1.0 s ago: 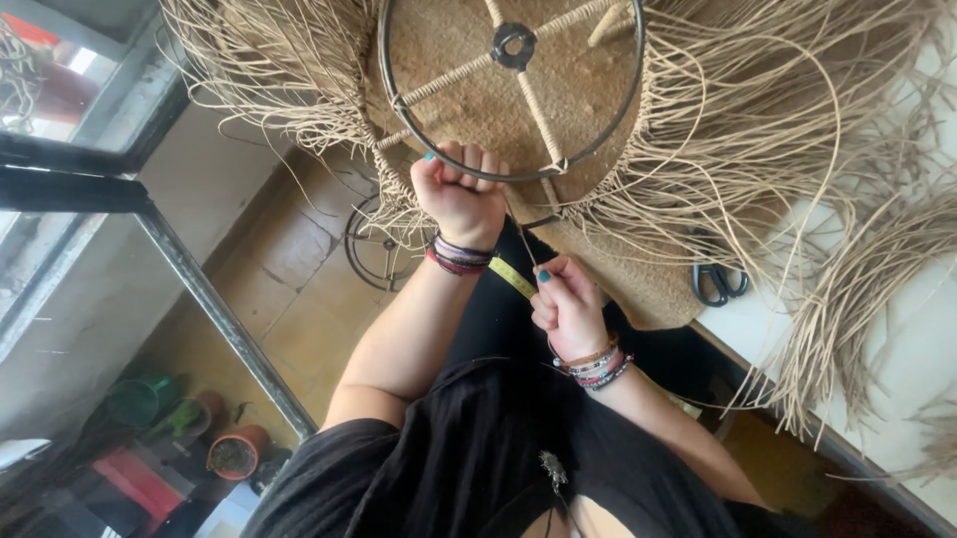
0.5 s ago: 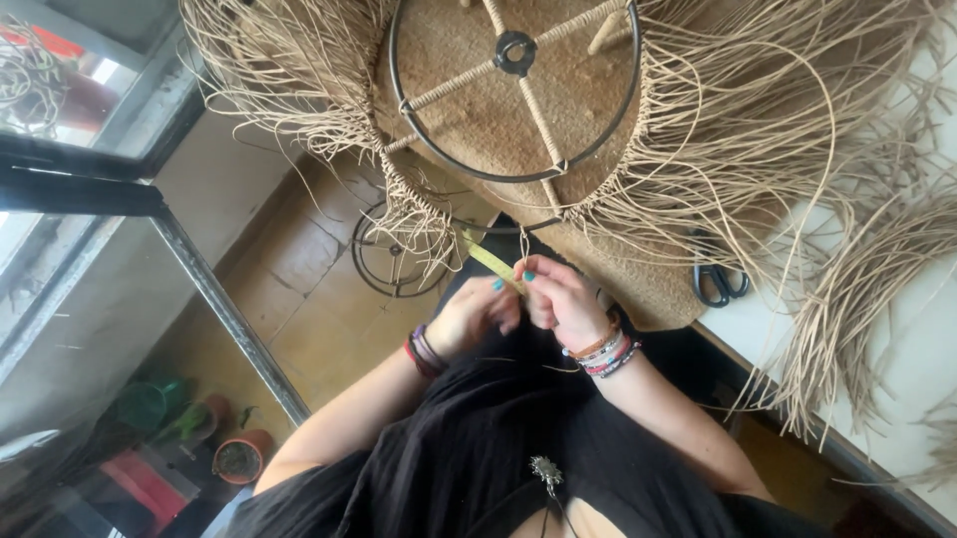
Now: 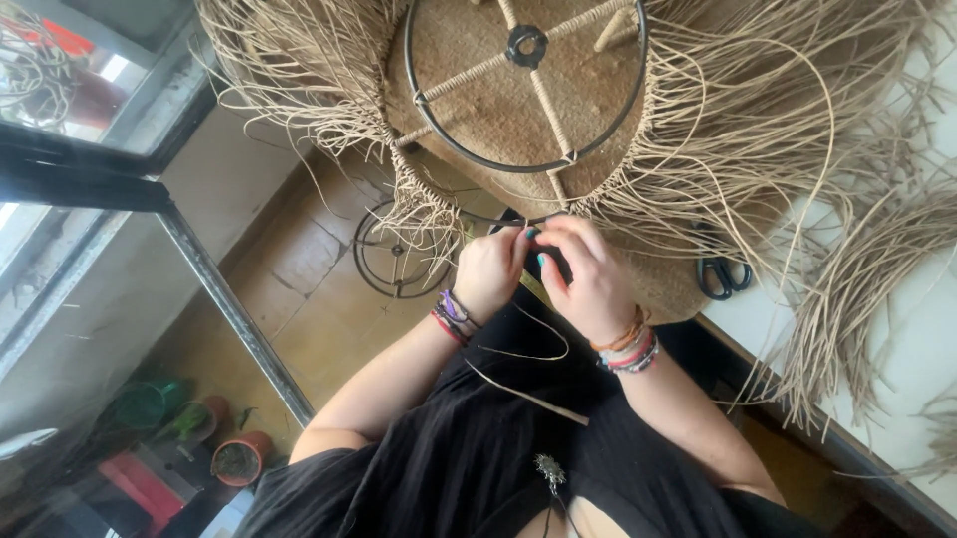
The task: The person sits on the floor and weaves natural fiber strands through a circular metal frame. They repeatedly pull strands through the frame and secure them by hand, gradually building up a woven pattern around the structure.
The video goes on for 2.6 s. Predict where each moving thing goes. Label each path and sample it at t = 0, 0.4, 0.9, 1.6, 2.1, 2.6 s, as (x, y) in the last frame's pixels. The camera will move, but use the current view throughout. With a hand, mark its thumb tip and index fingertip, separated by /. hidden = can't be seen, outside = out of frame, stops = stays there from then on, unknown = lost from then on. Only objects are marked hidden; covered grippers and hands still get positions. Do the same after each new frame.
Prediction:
tan fiber strand: (526, 239) (447, 247) hidden hidden hidden hidden
tan fiber strand: hidden hidden hidden (720, 389) (711, 376) (667, 358)
left hand: (531, 233)/(520, 250) (439, 221)/(447, 246) (564, 276)/(564, 273) (671, 327)/(672, 335) (667, 276)/(688, 280) (586, 217)/(586, 240)
right hand: (542, 256)/(538, 239) (535, 250)/(525, 215) (676, 319)/(669, 304) (723, 295)/(719, 290) (724, 287)/(719, 280) (727, 342)/(697, 353)

